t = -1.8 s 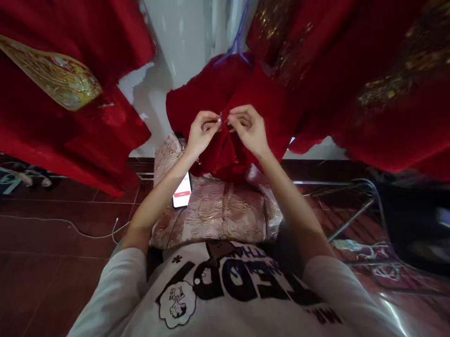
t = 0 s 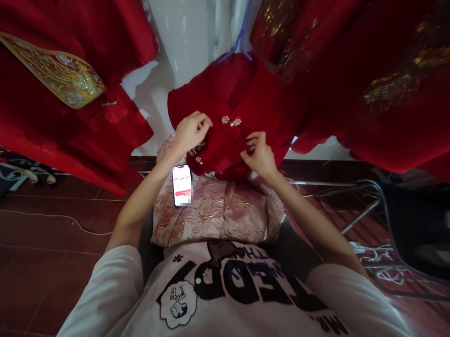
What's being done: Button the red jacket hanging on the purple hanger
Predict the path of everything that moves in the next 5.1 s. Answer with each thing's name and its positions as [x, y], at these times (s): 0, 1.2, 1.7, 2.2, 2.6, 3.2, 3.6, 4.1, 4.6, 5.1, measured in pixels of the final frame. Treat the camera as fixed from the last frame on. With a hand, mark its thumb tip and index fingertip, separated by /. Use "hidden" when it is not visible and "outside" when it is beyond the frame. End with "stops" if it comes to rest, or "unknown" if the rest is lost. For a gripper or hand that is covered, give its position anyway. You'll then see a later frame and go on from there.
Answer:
left hand: [206, 123]/[210, 127] [198, 143]/[200, 137] [198, 140]/[201, 134] [196, 140]/[200, 136] [198, 143]/[199, 137] [200, 161]/[201, 163] [202, 166]/[202, 163] [201, 164]/[204, 163] [195, 161]/[200, 156] [204, 164]/[203, 164]
right hand: [242, 153]/[247, 139] [204, 139]/[205, 131] [204, 140]/[205, 131] [205, 137]/[205, 130] [209, 137]/[207, 134] [213, 169]/[215, 166] [207, 164]/[213, 161] [207, 164]/[211, 162] [211, 151]/[217, 152] [215, 143]/[224, 147]

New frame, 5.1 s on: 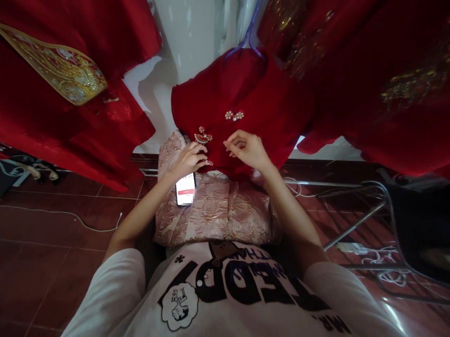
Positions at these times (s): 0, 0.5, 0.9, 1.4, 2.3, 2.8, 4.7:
red jacket with jeweled clasps: [237, 113] [236, 113] [237, 113] [236, 114] [239, 113] [239, 120] [226, 109]
purple hanger: [247, 41] [247, 41] [247, 41] [247, 41] [247, 41] [247, 41] [246, 52]
pink brocade dress: [219, 209] [219, 209] [219, 209] [219, 209] [219, 209] [219, 209] [223, 191]
left hand: [207, 163]/[206, 163] [207, 159]/[204, 162] [208, 147]/[203, 149] [208, 132]/[207, 135] [240, 117]/[236, 114] [227, 95]/[229, 97] [183, 76]/[181, 94]
right hand: [220, 142]/[228, 146] [225, 139]/[231, 143] [225, 139]/[232, 143] [223, 143]/[231, 145] [226, 142]/[233, 144] [248, 97]/[245, 94] [286, 104]/[297, 111]

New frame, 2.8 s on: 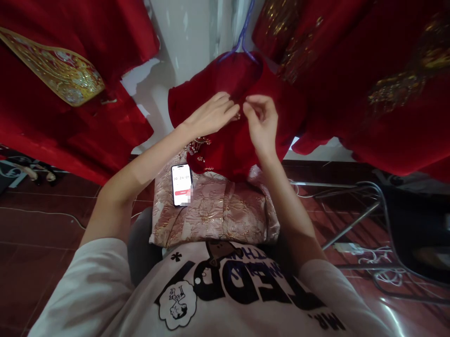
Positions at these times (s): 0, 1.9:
red jacket with jeweled clasps: [235, 122] [222, 110]
purple hanger: [239, 46] [240, 55]
pink brocade dress: [217, 207] [219, 191]
left hand: [223, 97]/[224, 99] [180, 78]/[178, 96]
right hand: [242, 99]/[240, 96] [280, 105]/[291, 113]

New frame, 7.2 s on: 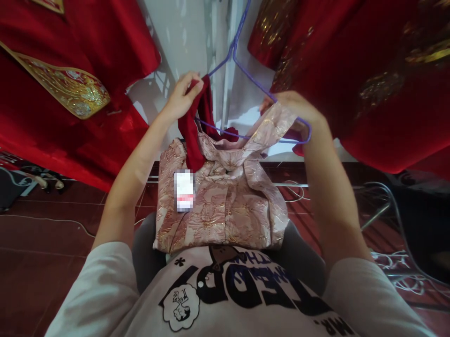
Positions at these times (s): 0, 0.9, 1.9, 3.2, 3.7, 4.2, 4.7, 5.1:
red jacket with jeweled clasps: [193, 129] [221, 114] [235, 114] [233, 120] [233, 118] [233, 115] [234, 114] [235, 124]
purple hanger: [235, 67] [238, 60] [238, 61] [237, 56] stops
pink brocade dress: [222, 195] [221, 195] [218, 213] stops
left hand: [203, 78]/[203, 91] [201, 90]/[194, 97] [199, 93]/[196, 101] [218, 111]/[223, 118] [224, 135]/[224, 133] [226, 134]/[226, 134] [227, 136]/[228, 138] [218, 147]/[226, 139]

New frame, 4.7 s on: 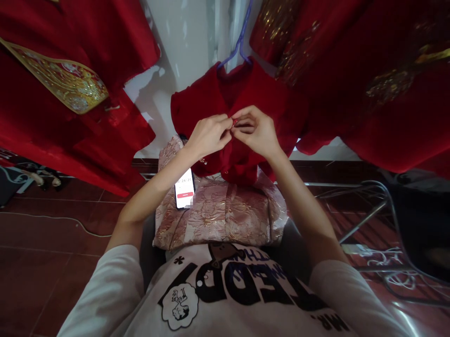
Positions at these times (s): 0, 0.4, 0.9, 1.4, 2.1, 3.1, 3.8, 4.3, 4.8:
red jacket with jeweled clasps: [234, 110] [235, 120] [233, 114] [233, 118] stops
left hand: [227, 132]/[228, 135] [217, 144]/[226, 136] [202, 150]/[204, 143] [200, 148]/[203, 142] [198, 143]/[201, 140] [198, 143]/[200, 139] [198, 163]/[202, 162] [202, 167]/[204, 165] [203, 166]/[204, 165]
right hand: [226, 130]/[231, 117] [246, 154]/[253, 134] [261, 148]/[268, 129] [201, 148]/[207, 139] [204, 140]/[205, 138] [210, 140]/[208, 137] [223, 170]/[220, 168] [211, 168]/[216, 165] [209, 168]/[205, 168]

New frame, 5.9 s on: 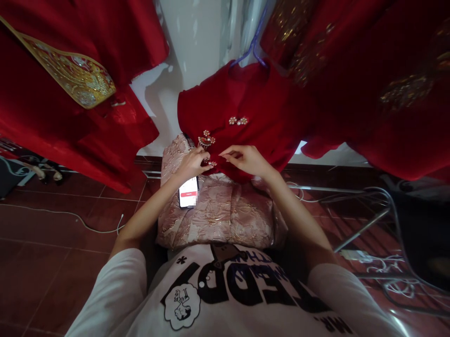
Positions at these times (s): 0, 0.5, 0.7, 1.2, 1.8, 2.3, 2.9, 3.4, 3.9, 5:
left hand: [210, 167]/[208, 162] [209, 161]/[206, 164] [206, 159]/[207, 161] [212, 160]/[211, 154] [208, 140]/[207, 138] [209, 139]/[205, 136] [210, 140]/[211, 140] [212, 137]/[216, 135] unknown
right hand: [224, 157]/[219, 157] [231, 151]/[225, 150] [231, 150]/[226, 149] [234, 149]/[228, 148] [233, 149]/[228, 149] [233, 150]/[229, 149] [234, 149]/[229, 149] [234, 149]/[230, 150] [235, 149]/[230, 149] [247, 89]/[244, 79]

